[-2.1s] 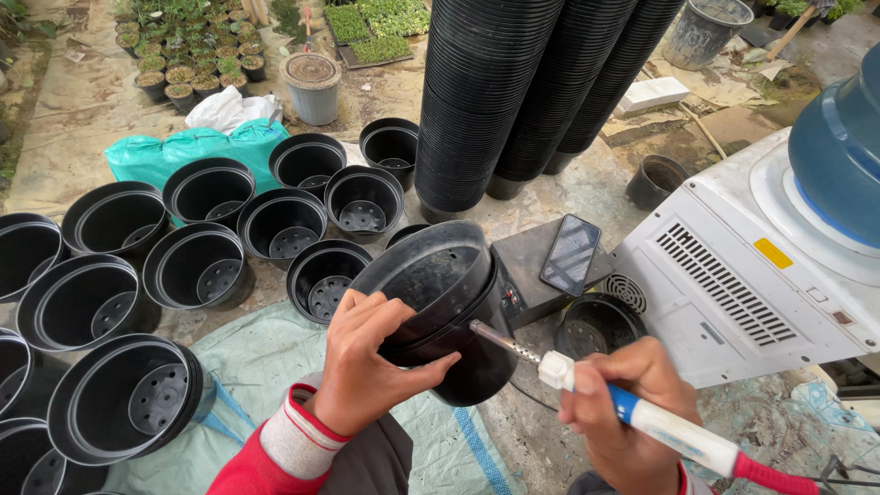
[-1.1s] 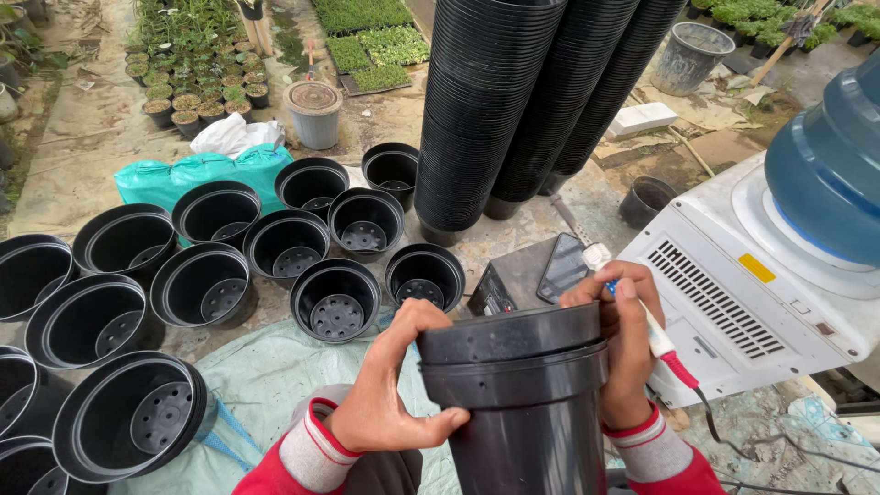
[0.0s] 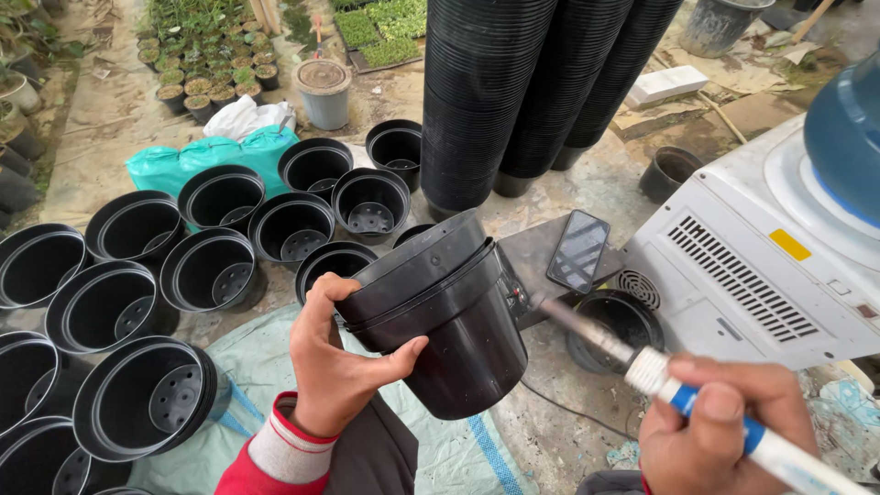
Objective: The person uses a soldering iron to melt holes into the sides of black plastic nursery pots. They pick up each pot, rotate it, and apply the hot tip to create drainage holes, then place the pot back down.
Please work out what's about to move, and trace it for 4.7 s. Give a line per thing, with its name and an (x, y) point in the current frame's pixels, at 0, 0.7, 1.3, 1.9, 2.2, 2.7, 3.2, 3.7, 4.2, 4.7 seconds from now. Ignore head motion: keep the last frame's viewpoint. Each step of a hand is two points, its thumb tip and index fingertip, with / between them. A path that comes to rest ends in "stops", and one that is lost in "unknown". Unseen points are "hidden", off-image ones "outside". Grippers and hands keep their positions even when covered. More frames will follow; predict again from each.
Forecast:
white and blue soldering iron: (681, 393) (639, 410) (646, 410) (637, 398) (633, 396) (650, 418) (649, 277) (609, 271) (621, 254) (622, 260)
worn gray-black plastic pot: (417, 275) (429, 278) (431, 285) (426, 289) (426, 289) (437, 290) (480, 318) (525, 317) (557, 299) (558, 314)
black plastic nursery pot: (451, 346) (459, 351) (461, 361) (454, 361) (454, 363) (462, 369) (492, 412) (530, 406) (543, 376) (548, 390)
left hand: (420, 340)/(367, 295) (436, 355)/(379, 313) (437, 363)/(384, 321) (438, 365)/(388, 330) (439, 365)/(390, 331) (436, 368)/(388, 327) (436, 402)/(404, 336) (508, 402)/(503, 332) (661, 451)/(694, 415) (647, 485)/(656, 475)
right hand: (722, 384)/(702, 381) (651, 399)/(652, 395) (661, 396)/(651, 399) (643, 379)/(638, 395) (635, 370)/(631, 386) (677, 367)/(666, 379) (662, 289)/(641, 263) (624, 263)/(609, 278) (661, 235)/(629, 252) (656, 236)/(630, 257)

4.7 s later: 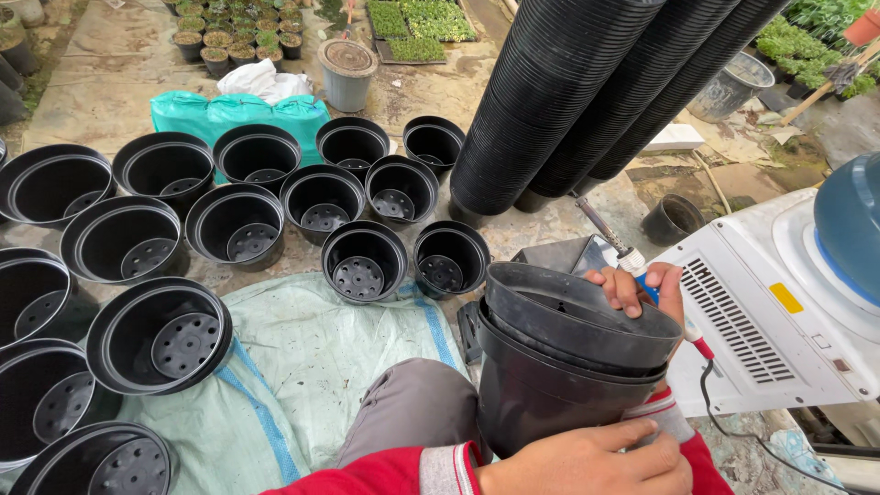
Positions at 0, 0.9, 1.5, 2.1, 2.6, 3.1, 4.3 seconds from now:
white and blue soldering iron: (646, 285) (712, 291) (723, 295) (707, 310) (635, 328) (666, 322) (675, 359)
worn gray-black plastic pot: (577, 323) (609, 329) (615, 329) (579, 302) (549, 302) (560, 336) (472, 264)
black plastic nursery pot: (557, 392) (564, 403) (569, 402) (550, 369) (565, 384) (561, 421) (557, 339)
left hand: (649, 485)/(659, 476) outside/(654, 489) outside/(648, 488) (617, 472)/(620, 451) (574, 405)/(589, 337) (538, 412)/(514, 319) (483, 354)/(440, 303)
right hand: (680, 268)/(656, 283) (763, 289)/(711, 311) (779, 295)/(721, 315) (721, 294)/(689, 316) (621, 311)/(617, 315) (661, 306)/(634, 310) (661, 368)/(662, 346)

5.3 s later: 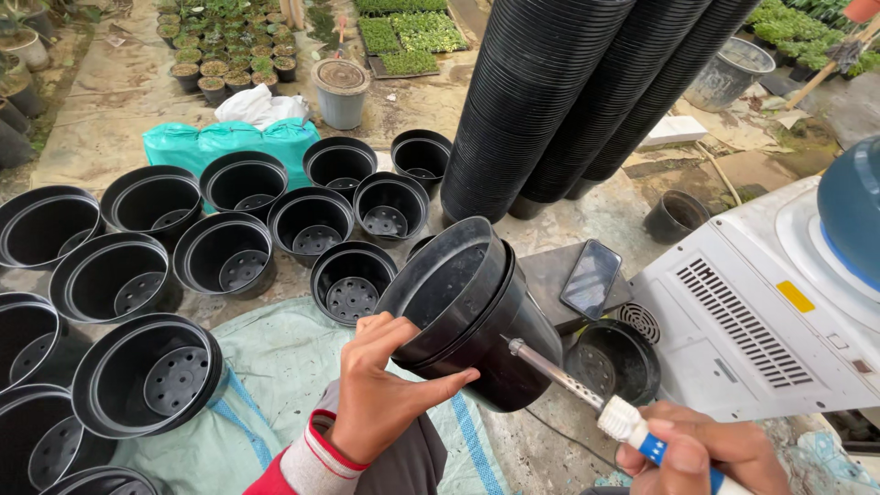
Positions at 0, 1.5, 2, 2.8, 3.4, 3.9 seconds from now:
white and blue soldering iron: (653, 447) (628, 442) (627, 437) (792, 447) (694, 321) (696, 316)
worn gray-black plastic pot: (443, 292) (441, 302) (441, 311) (439, 295) (184, 309) (66, 366)
black plastic nursery pot: (492, 344) (492, 352) (489, 367) (505, 351) (250, 308) (139, 383)
left hand: (467, 374)/(422, 355) (462, 386)/(421, 369) (464, 396)/(425, 377) (459, 385)/(417, 352) (230, 372)/(221, 356) (152, 387)/(133, 382)
right hand: (681, 439)/(673, 432) (643, 422)/(642, 433) (631, 413)/(630, 428) (822, 425)/(764, 434) (685, 347)/(681, 331) (687, 397)/(665, 338)

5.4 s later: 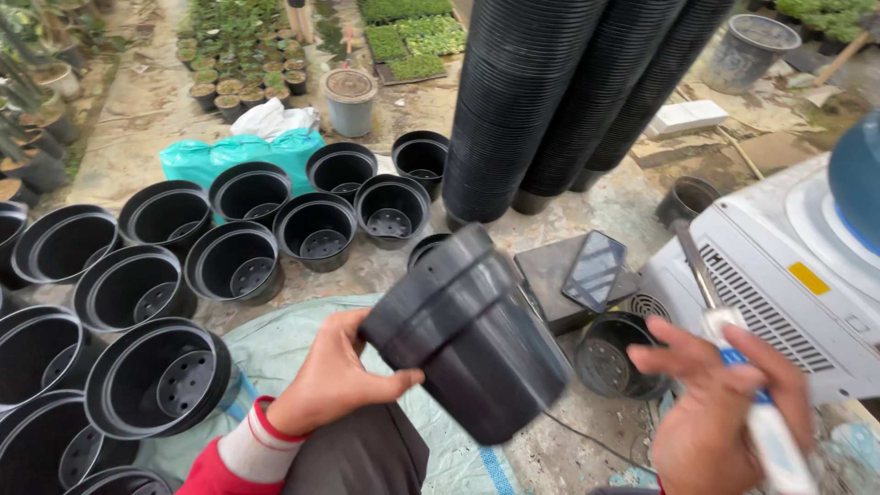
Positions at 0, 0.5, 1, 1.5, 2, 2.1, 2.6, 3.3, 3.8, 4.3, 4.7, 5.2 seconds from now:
white and blue soldering iron: (738, 364) (633, 354) (712, 355) (629, 319) (667, 329) (710, 335) (720, 347) (617, 331) (731, 420) (634, 454) (648, 465) outside
worn gray-black plastic pot: (429, 292) (507, 371) (455, 323) (461, 327) (406, 267) (365, 266) (334, 325) (449, 270) (431, 298) (453, 309) (456, 309) (449, 290)
black plastic nursery pot: (484, 357) (532, 458) (501, 379) (554, 363) (474, 280) (375, 285) (350, 355) (522, 317) (475, 352) (496, 369) (493, 368) (516, 344)
left hand: (415, 376)/(423, 336) (437, 475)/(478, 394) (465, 417)/(458, 368) (488, 432)/(481, 383) (415, 360)/(437, 319) (371, 348)/(400, 314) (357, 376)/(353, 354) (473, 355)/(452, 289) (466, 368)/(440, 333) (475, 380)/(454, 344) (474, 384)/(457, 347) (454, 385)/(438, 340)
right hand: (743, 372)/(722, 340) (594, 436)/(596, 335) (712, 365)/(684, 329) (641, 338)/(615, 296) (647, 333)/(654, 301) (686, 340)/(691, 310) (712, 348)/(702, 321) (549, 370)/(605, 306) (742, 421)/(730, 418) (646, 448)/(644, 437) (662, 463)/(658, 437) outside/(705, 471)

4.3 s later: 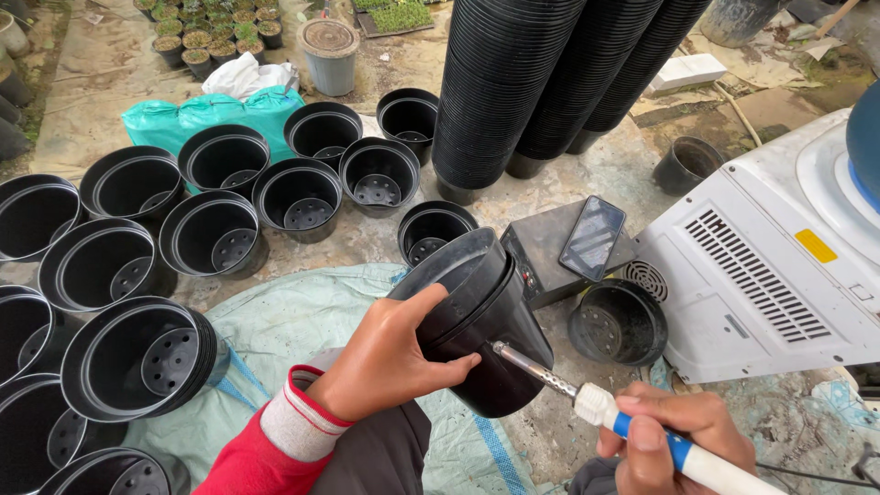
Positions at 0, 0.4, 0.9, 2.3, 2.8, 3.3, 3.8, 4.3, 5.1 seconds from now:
white and blue soldering iron: (633, 428) (648, 440) (699, 482) (617, 435) (618, 436) (612, 436) (600, 427) (593, 427) (672, 280)
worn gray-black plastic pot: (448, 286) (451, 286) (444, 266) (452, 283) (451, 282) (453, 287) (442, 286) (443, 286) (514, 324)
black plastic nursery pot: (495, 351) (493, 350) (513, 324) (494, 348) (494, 347) (497, 351) (487, 350) (490, 350) (538, 419)
left hand: (472, 359)/(450, 322) (471, 363)/(453, 326) (451, 364)/(433, 319) (478, 359)/(454, 319) (478, 361)/(453, 323) (479, 363)/(452, 325) (478, 360)/(444, 332) (477, 362)/(448, 327) (487, 426)/(482, 371)
right hand: (646, 423)/(643, 409) (663, 439)/(657, 411) (744, 492)/(703, 442) (626, 431)/(634, 408) (619, 431)/(628, 405) (610, 424)/(619, 402) (591, 417)/(605, 406) (586, 419)/(600, 410) (674, 282)/(655, 262)

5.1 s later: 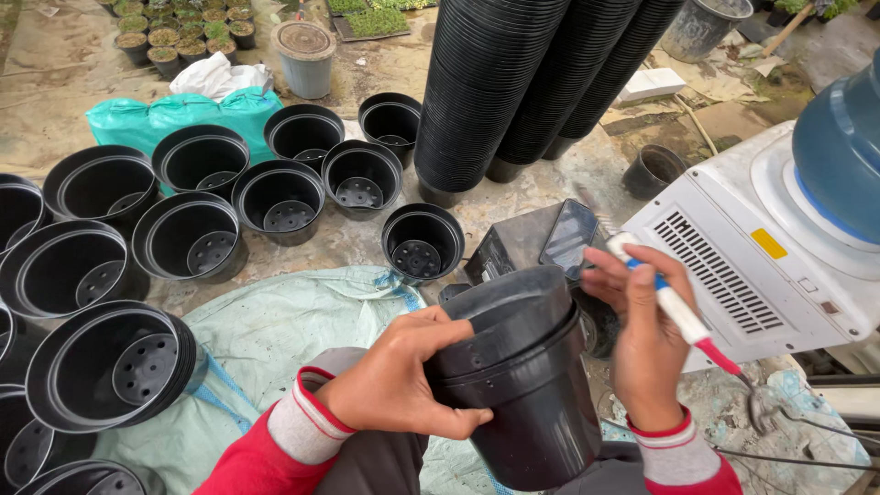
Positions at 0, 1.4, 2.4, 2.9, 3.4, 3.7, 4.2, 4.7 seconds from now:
white and blue soldering iron: (646, 275) (678, 436) (661, 420) (656, 418) (658, 407) (648, 402) (642, 400) (765, 322)
worn gray-black plastic pot: (502, 319) (460, 274) (464, 275) (462, 275) (458, 282) (453, 286) (450, 286) (475, 285)
black plastic nursery pot: (527, 410) (480, 351) (481, 352) (478, 354) (476, 363) (472, 369) (468, 369) (493, 372)
left hand: (478, 418)/(472, 366) (461, 347)/(427, 299) (463, 352)/(430, 306) (461, 354)/(428, 309) (457, 364)/(427, 326) (456, 365)/(425, 332) (456, 368)/(430, 336) (457, 372)/(426, 331)
right hand: (649, 277)/(631, 259) (707, 423)/(702, 404) (699, 427)/(685, 403) (692, 418)/(679, 399) (690, 399)/(659, 398) (675, 394)/(651, 394) (663, 387)/(643, 387) (793, 346)/(761, 325)

